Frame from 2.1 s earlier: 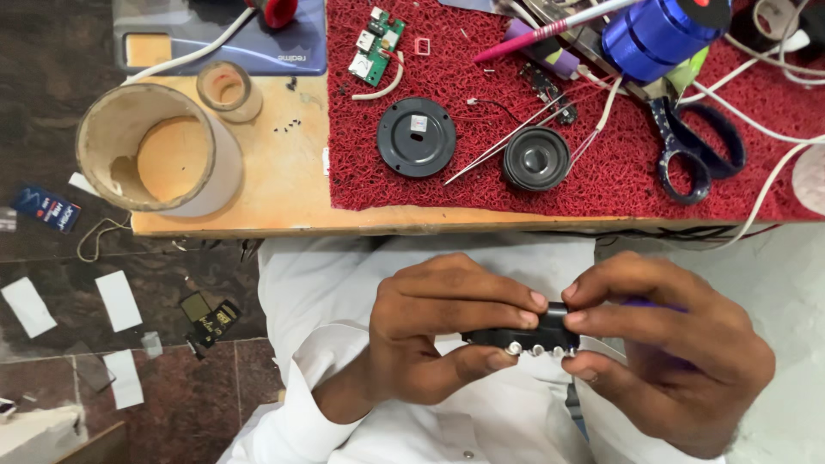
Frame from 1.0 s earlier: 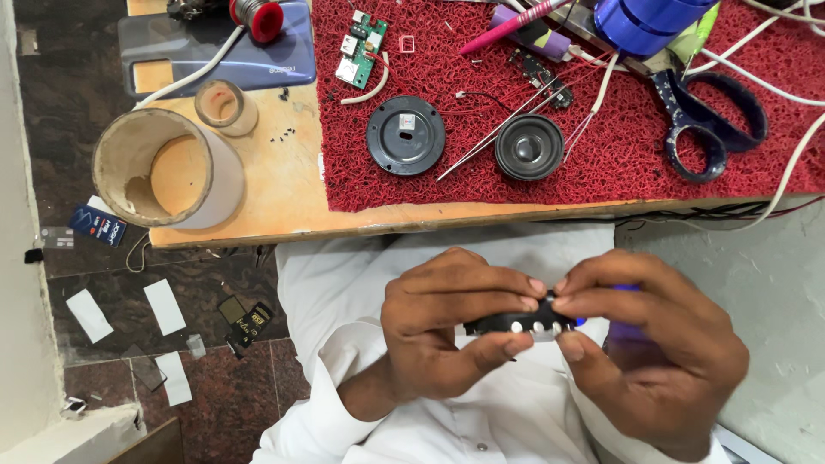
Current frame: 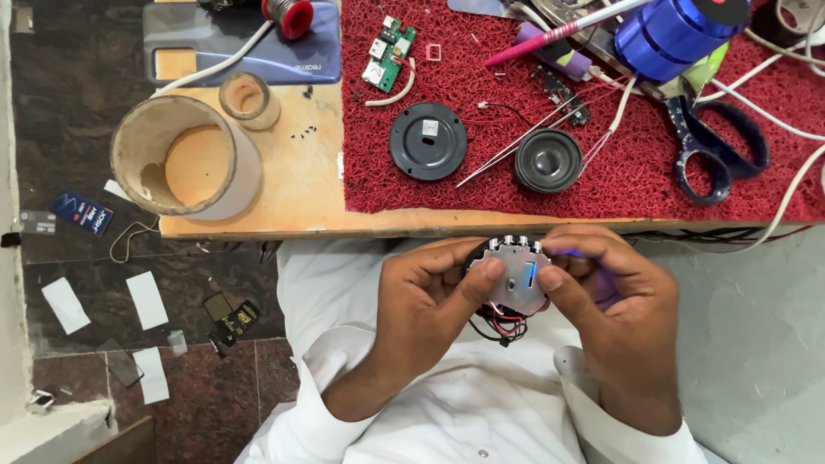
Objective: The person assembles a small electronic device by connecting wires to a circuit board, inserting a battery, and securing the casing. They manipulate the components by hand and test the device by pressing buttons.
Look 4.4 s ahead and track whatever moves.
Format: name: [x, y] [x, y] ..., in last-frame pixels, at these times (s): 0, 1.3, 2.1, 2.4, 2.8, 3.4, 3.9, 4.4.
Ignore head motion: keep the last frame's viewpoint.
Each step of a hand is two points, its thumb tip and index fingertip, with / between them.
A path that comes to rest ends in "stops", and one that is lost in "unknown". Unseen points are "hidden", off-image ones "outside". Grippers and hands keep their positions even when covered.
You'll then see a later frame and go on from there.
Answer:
round speaker body with circuit board: [509, 275] [517, 353] [512, 313] [507, 311] [506, 303] [500, 288] stops
white plastic button strip: [516, 241] [536, 363] [535, 308] [529, 293] [523, 278] [509, 259] [497, 259] [507, 270]
left hand: [493, 269]/[507, 247] [523, 379]/[522, 336] [517, 327]/[513, 287] [510, 305]/[515, 286] [504, 292]/[502, 273] [488, 274]/[494, 261] [500, 272]/[505, 263] [516, 283]/[511, 261]
right hand: [545, 274]/[548, 250] [542, 376]/[560, 326] [549, 322]/[554, 301] [546, 312]/[547, 284] [542, 303]/[542, 282] [519, 297]/[522, 257] [528, 287]/[519, 254] [534, 282]/[531, 265]

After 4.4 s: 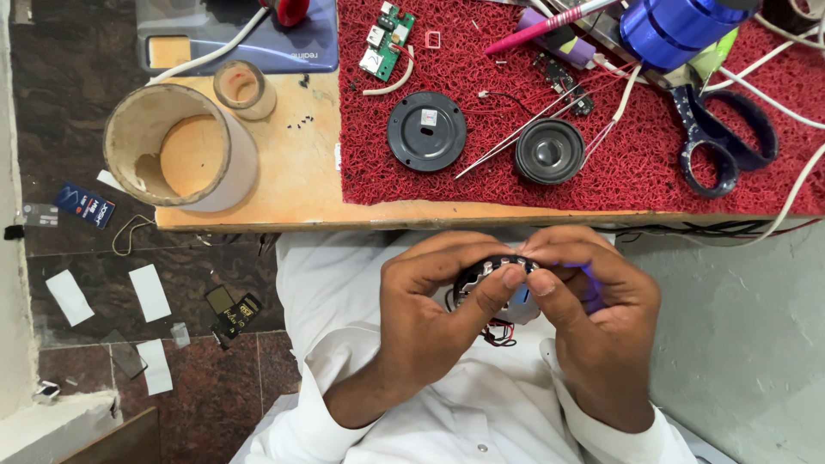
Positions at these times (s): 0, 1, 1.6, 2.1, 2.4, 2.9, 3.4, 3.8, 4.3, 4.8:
round speaker body with circuit board: [499, 287] [500, 290] [499, 317] [505, 308] [503, 306] [504, 303] [501, 303] [505, 304] [506, 294] [505, 286]
white plastic button strip: [509, 263] [513, 263] [510, 292] [520, 280] [516, 276] [513, 271] [511, 271] [520, 278] [521, 271] [533, 270]
left hand: [517, 276]/[512, 254] [507, 272]/[510, 254] [516, 306]/[513, 279] [509, 288]/[508, 268] [508, 289]/[508, 266] [508, 285]/[506, 263] [505, 280]/[503, 262] [520, 296]/[512, 267] [525, 304]/[515, 263] [517, 288]/[512, 253]
right hand: [536, 276]/[534, 258] [535, 277]/[535, 255] [533, 311]/[532, 291] [537, 306]/[560, 277] [535, 307]/[550, 277] [534, 300]/[546, 264] [531, 304]/[543, 264] [551, 289]/[546, 268] [543, 278]/[544, 259] [562, 277]/[564, 268]

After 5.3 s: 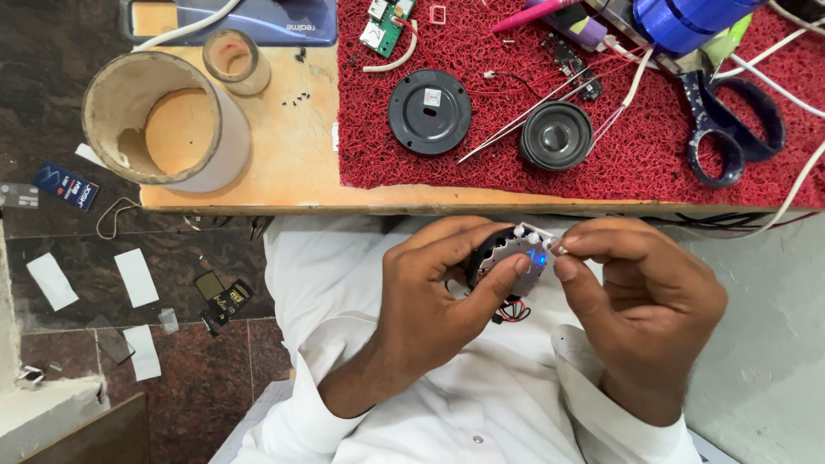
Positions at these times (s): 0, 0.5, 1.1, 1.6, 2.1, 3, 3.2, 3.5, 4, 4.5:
round speaker body with circuit board: [511, 262] [517, 292] [524, 318] [519, 295] [516, 293] [524, 307] [519, 310] [526, 338] [516, 326] [519, 310]
white plastic button strip: [538, 236] [572, 252] [554, 256] [540, 259] [543, 287] [549, 311] [543, 315] [550, 351] [545, 331] [548, 310]
left hand: [520, 264]/[513, 226] [519, 286]/[527, 248] [525, 297]/[537, 273] [522, 275]/[527, 246] [536, 307]/[521, 269] [536, 338]/[531, 289] [544, 340]/[529, 299] [546, 374]/[534, 324] [547, 359]/[535, 308] [538, 337]/[530, 289]
right hand: [566, 259]/[581, 241] [592, 242]/[609, 216] [555, 270]/[535, 259] [577, 272]/[576, 244] [554, 315]/[573, 292] [565, 324]/[580, 298] [557, 328]/[578, 303] [552, 359]/[596, 338] [553, 330]/[587, 311] [566, 313]/[582, 287]

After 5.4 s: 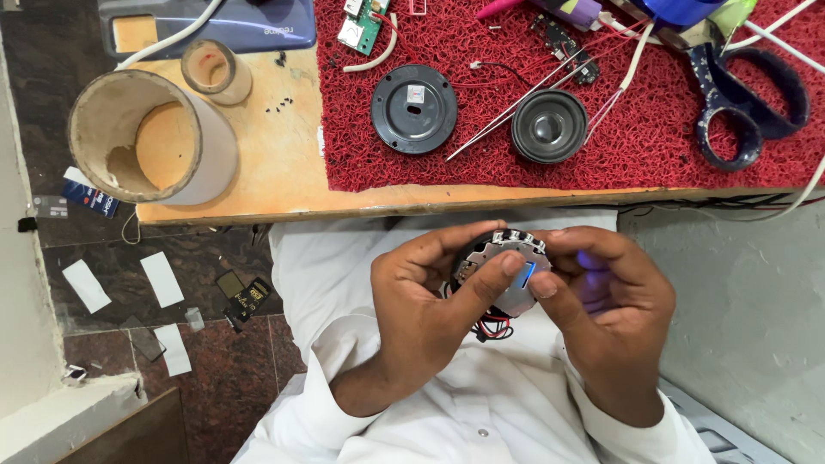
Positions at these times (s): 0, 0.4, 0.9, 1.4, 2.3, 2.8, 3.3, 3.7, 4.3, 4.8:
round speaker body with circuit board: [503, 272] [501, 274] [503, 278] [504, 280] [508, 283] [505, 275] [506, 274] [506, 272] [504, 301] [495, 286]
white plastic button strip: [520, 237] [520, 242] [524, 246] [527, 248] [534, 260] [529, 243] [528, 242] [530, 264] [524, 307] [512, 273]
left hand: [511, 265]/[503, 232] [510, 269]/[504, 234] [511, 272]/[507, 237] [516, 273]/[511, 237] [525, 275]/[523, 242] [516, 268]/[512, 233] [513, 269]/[511, 237] [518, 288]/[513, 243] [527, 330]/[514, 283] [503, 308]/[493, 257]
right hand: [539, 280]/[559, 241] [538, 281]/[551, 246] [533, 282]/[540, 237] [535, 284]/[541, 241] [530, 293]/[521, 243] [539, 282]/[565, 248] [539, 281]/[566, 230] [528, 301]/[545, 251] [525, 327]/[546, 289] [516, 316]/[526, 265]

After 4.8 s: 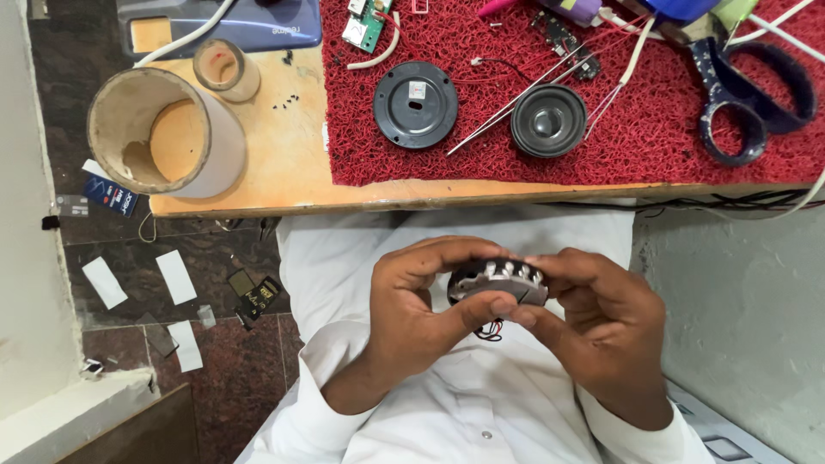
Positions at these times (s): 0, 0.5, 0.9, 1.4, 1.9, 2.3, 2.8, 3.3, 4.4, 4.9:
round speaker body with circuit board: [498, 284] [496, 265] [478, 248] [431, 239] [370, 231] [370, 224] [402, 226] [421, 239] [450, 271] [442, 269]
black round plastic cover: [415, 104] [415, 104] [415, 104] [415, 104] [405, 105] [415, 169] [488, 188] [557, 183] [576, 260] [534, 253]
white plastic button strip: [514, 271] [504, 228] [475, 207] [416, 206] [346, 206] [345, 196] [382, 196] [403, 206] [441, 226] [433, 223]
left hand: [505, 304]/[496, 254] [460, 287]/[483, 243] [430, 300]/[459, 221] [416, 262]/[431, 225] [361, 250]/[375, 215] [365, 243]/[372, 202] [400, 250]/[398, 199] [415, 258]/[427, 212] [432, 283]/[452, 249] [420, 275]/[446, 245]
right hand: [518, 313]/[529, 263] [516, 284]/[535, 231] [520, 256]/[521, 202] [467, 247]/[460, 195] [402, 147]/[369, 67] [413, 183]/[408, 88] [530, 212]/[508, 112] [643, 198]/[564, 117] [677, 307]/[577, 176] [576, 327]/[561, 186]

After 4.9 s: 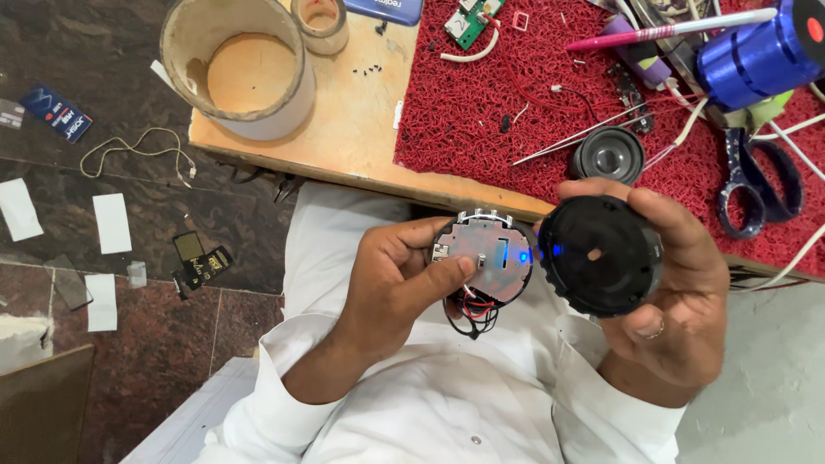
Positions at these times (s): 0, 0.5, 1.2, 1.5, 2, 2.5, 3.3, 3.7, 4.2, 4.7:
round speaker body with circuit board: [483, 259] [487, 255] [491, 259] [497, 261] [499, 268] [478, 254] [497, 229] [503, 224] [509, 207] [500, 202]
black round plastic cover: [598, 255] [594, 245] [607, 249] [603, 245] [571, 263] [525, 266] [543, 227] [555, 225] [656, 195] [579, 229]
white plastic button strip: [485, 215] [489, 212] [494, 215] [498, 217] [506, 224] [481, 234] [506, 193] [511, 183] [504, 171] [486, 162]
left hand: [466, 260]/[486, 239] [473, 256]/[493, 238] [479, 261]/[496, 246] [480, 263]/[501, 241] [485, 271]/[503, 245] [497, 272]/[519, 233] [499, 263]/[513, 206] [491, 259]/[516, 208] [487, 250]/[517, 200] [482, 240]/[507, 186]
right hand: [642, 318]/[637, 203] [610, 314]/[647, 213] [569, 314]/[670, 252] [549, 285]/[675, 242] [542, 310]/[606, 273] [552, 304]/[522, 301] [521, 276]/[555, 227] [525, 284]/[565, 237] [685, 268]/[679, 174] [524, 286]/[619, 194]

